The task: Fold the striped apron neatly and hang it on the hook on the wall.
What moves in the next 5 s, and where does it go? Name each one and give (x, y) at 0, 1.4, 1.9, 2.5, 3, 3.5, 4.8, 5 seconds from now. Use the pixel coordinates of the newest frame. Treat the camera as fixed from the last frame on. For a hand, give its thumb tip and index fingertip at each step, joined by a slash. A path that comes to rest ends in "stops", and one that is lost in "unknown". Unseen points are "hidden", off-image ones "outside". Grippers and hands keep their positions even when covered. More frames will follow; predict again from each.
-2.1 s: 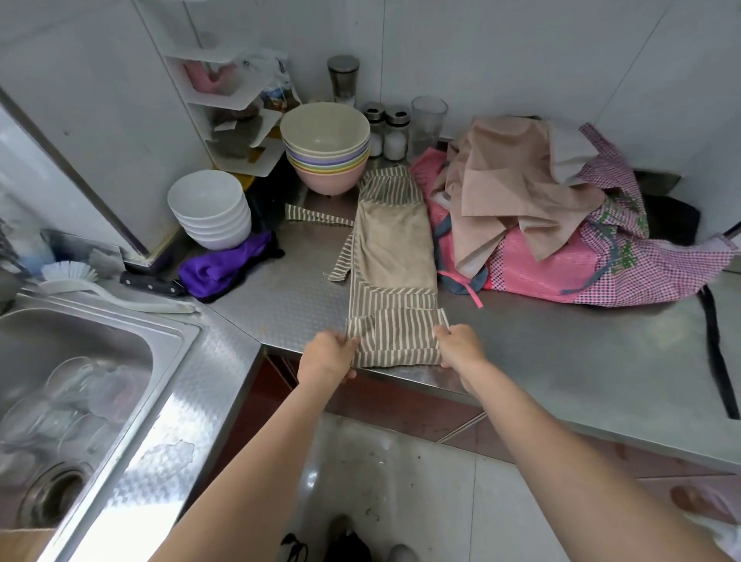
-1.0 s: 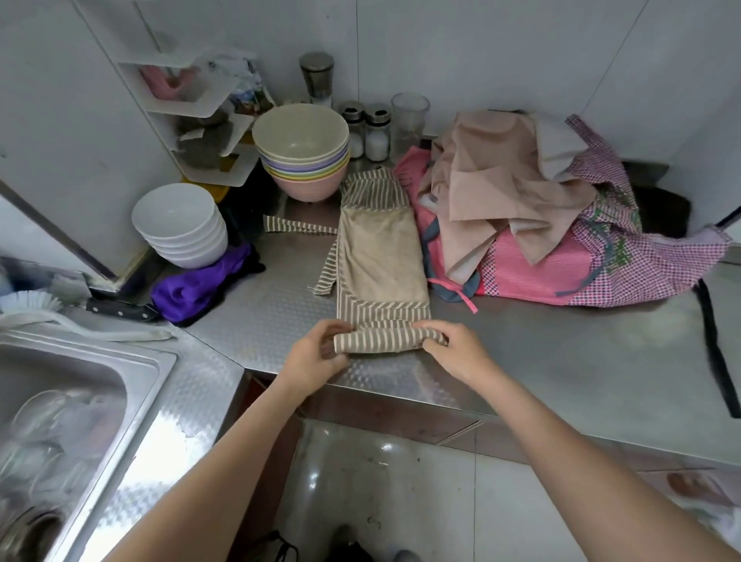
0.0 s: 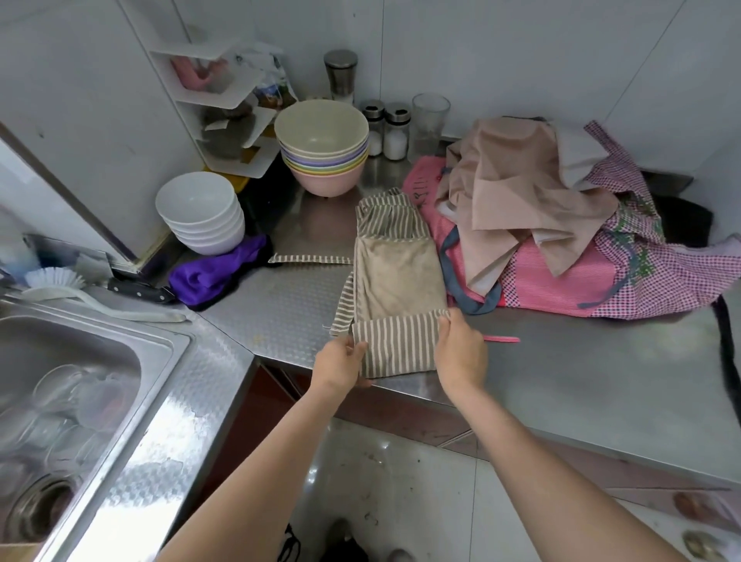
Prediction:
beige striped apron: (397, 286) (406, 293) (404, 291) (406, 284) (407, 281) (405, 287) (410, 305) (417, 303)
left hand: (362, 341)/(361, 348) (379, 377)/(392, 323) (372, 314)/(354, 334) (369, 287)/(362, 280) (406, 311)/(426, 284) (383, 353)/(417, 301) (394, 295)/(355, 292) (393, 314)/(396, 263)
right hand: (448, 310)/(447, 314) (420, 388)/(423, 324) (416, 315)/(437, 331) (424, 286)/(440, 311) (425, 288)/(441, 308) (422, 356)/(411, 290) (434, 294)/(446, 300) (435, 295)/(454, 283)

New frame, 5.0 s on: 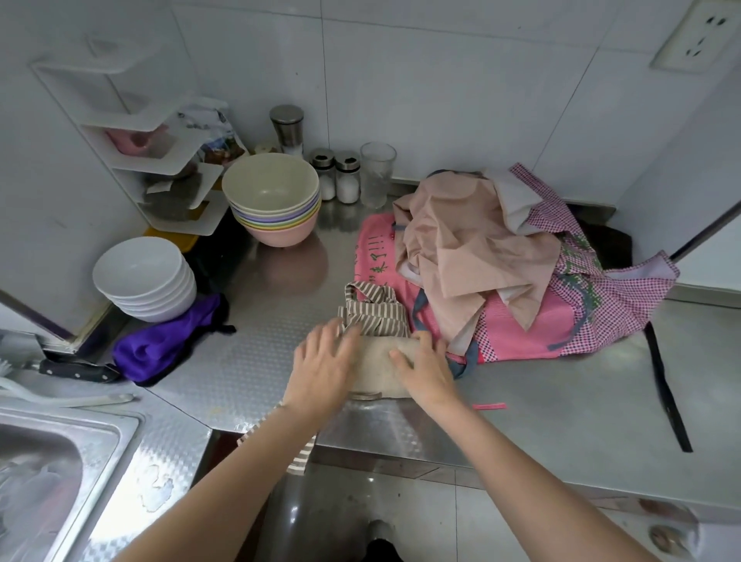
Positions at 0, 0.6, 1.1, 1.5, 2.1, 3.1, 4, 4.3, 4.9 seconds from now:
beige striped apron: (377, 357) (371, 356) (396, 401) (395, 382) (398, 368) (420, 387) (440, 373) (432, 342) (413, 368)
left hand: (354, 371)/(353, 320) (349, 372)/(368, 320) (374, 413)/(372, 386) (381, 388)/(383, 345) (391, 384)/(391, 354) (394, 391)/(401, 355) (421, 391)/(405, 358) (428, 358)/(406, 338) (397, 384)/(387, 357)
right hand: (394, 348)/(412, 332) (393, 388)/(393, 340) (422, 411)/(414, 375) (411, 373)/(410, 364) (420, 351)/(426, 350) (393, 336)/(399, 336) (390, 181)/(393, 212) (394, 202)/(401, 238) (392, 195)/(391, 162)

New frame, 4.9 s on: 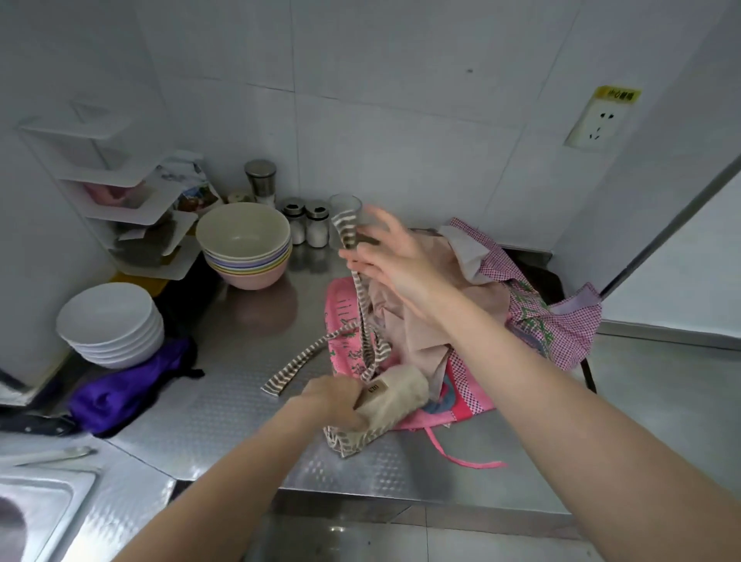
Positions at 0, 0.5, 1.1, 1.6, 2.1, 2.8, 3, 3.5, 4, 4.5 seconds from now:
beige striped apron: (380, 406) (387, 416) (360, 369) (345, 309) (382, 383) (411, 375) (384, 384) (358, 299) (340, 335) (343, 439)
left hand: (365, 422)/(355, 396) (368, 426)/(359, 392) (365, 385)/(345, 369) (337, 313)/(331, 313) (345, 395)/(374, 370) (395, 378)/(393, 345) (369, 389)/(378, 329) (333, 321)/(351, 280) (334, 324)/(322, 314) (341, 426)/(344, 395)
right hand: (359, 252)/(358, 222) (361, 371)/(369, 358) (377, 257)/(379, 273) (420, 330)/(421, 325) (393, 325)/(390, 327) (367, 280)/(369, 281) (398, 294)/(394, 280) (475, 185)/(469, 184) (374, 297)/(376, 321) (348, 367)/(352, 382)

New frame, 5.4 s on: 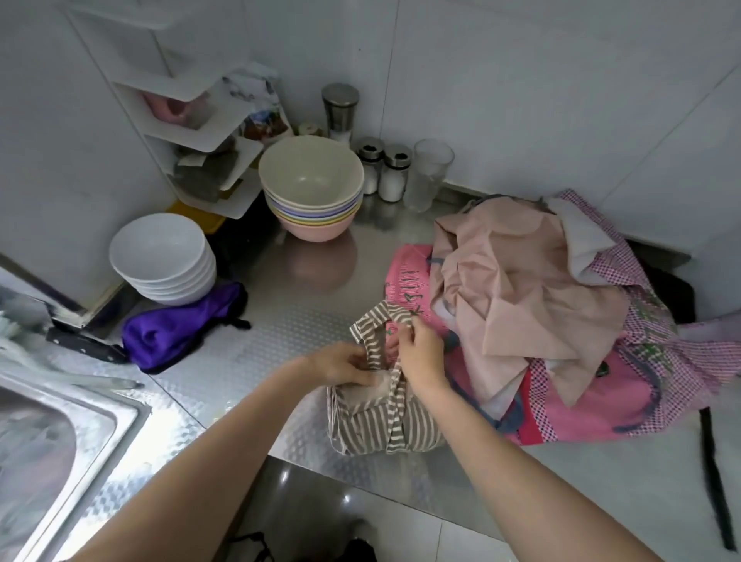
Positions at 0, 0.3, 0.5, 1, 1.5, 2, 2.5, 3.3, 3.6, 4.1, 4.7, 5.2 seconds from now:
beige striped apron: (383, 411) (400, 416) (401, 416) (391, 433) (405, 429) (409, 436) (407, 425) (401, 421) (394, 417) (388, 411) (393, 415) (386, 431)
left hand: (380, 378)/(380, 369) (396, 345)/(378, 362) (395, 341)/(378, 363) (396, 420)/(391, 377) (408, 419)/(395, 381) (426, 412)/(420, 374) (423, 405)/(421, 383) (396, 377)/(412, 381) (386, 361)/(394, 364) (371, 322)/(365, 331) (387, 353)/(395, 362) (375, 359)/(392, 373)
right hand: (403, 325)/(393, 336) (413, 306)/(417, 300) (411, 340)/(407, 325) (407, 350)/(406, 364) (393, 353)/(387, 369) (400, 348)/(393, 337) (423, 360)/(404, 346) (395, 363)/(390, 354) (390, 371)/(383, 364) (396, 388)/(384, 389) (401, 334)/(383, 361) (408, 362)/(406, 385)

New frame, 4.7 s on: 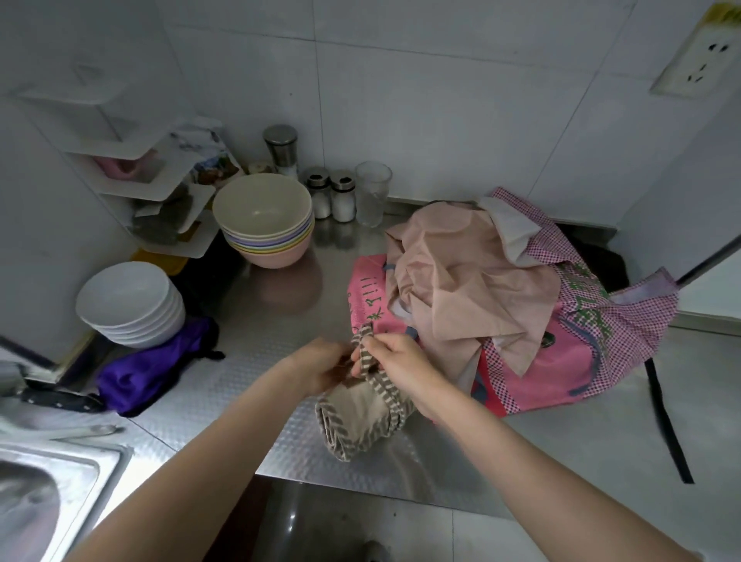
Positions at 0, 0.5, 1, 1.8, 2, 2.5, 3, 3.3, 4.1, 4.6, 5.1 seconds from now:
beige striped apron: (362, 411) (360, 428) (391, 429) (371, 430) (367, 433) (372, 435) (359, 416) (347, 414) (356, 419) (353, 410) (357, 444)
left hand: (352, 356)/(358, 362) (345, 365)/(361, 375) (379, 360)/(388, 375) (361, 363)/(369, 372) (359, 351)/(365, 364) (368, 366)/(368, 371) (345, 346)/(343, 354) (340, 339)/(351, 356) (341, 379)/(360, 365) (331, 376)/(319, 374) (362, 435)/(351, 393)
right hand: (359, 336)/(344, 362) (368, 360)/(366, 379) (395, 356)/(388, 363) (369, 374)/(362, 370) (370, 364)/(377, 351) (385, 376)/(375, 374) (375, 413)/(375, 409) (359, 393)/(377, 370) (338, 372)/(352, 352) (370, 341)/(380, 366) (363, 418)/(365, 401)

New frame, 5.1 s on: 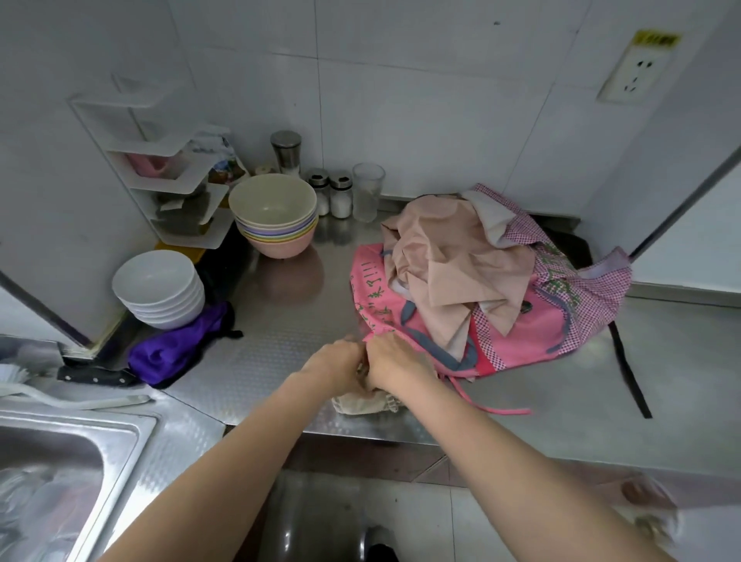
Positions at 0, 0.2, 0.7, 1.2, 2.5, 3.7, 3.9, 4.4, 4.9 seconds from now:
beige striped apron: (370, 394) (388, 390) (539, 326) outside outside hidden hidden hidden hidden
left hand: (375, 385)/(363, 353) (377, 397)/(378, 348) (517, 316)/(528, 275) outside outside unknown
right hand: (376, 371)/(376, 358) (403, 361)/(403, 340) (548, 308)/(562, 313) outside outside unknown

